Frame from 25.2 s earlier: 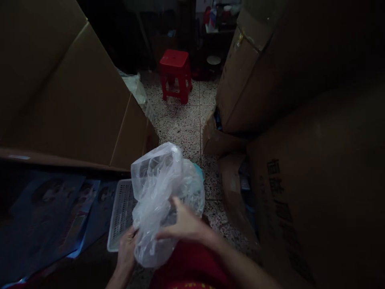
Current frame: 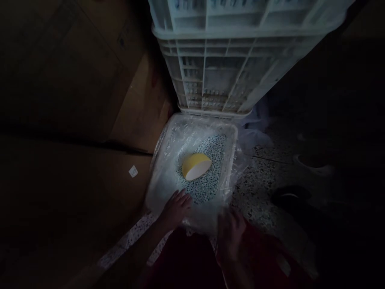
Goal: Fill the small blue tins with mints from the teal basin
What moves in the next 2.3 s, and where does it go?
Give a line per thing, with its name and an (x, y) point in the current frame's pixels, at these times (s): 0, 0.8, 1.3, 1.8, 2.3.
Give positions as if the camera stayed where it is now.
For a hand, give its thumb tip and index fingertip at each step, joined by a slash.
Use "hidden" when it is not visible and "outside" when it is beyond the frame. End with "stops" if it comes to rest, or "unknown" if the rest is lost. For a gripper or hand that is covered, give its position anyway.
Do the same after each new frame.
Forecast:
yellow bowl with white inside: (196, 166) (208, 168) (202, 170) (198, 173) (193, 175)
left hand: (180, 212)/(184, 207) (199, 172)/(206, 156) (196, 183)/(200, 164) unknown
right hand: (212, 213)/(214, 206) (206, 205)/(209, 205) (205, 204)/(212, 202) (202, 205)/(215, 197) (202, 205)/(216, 197)

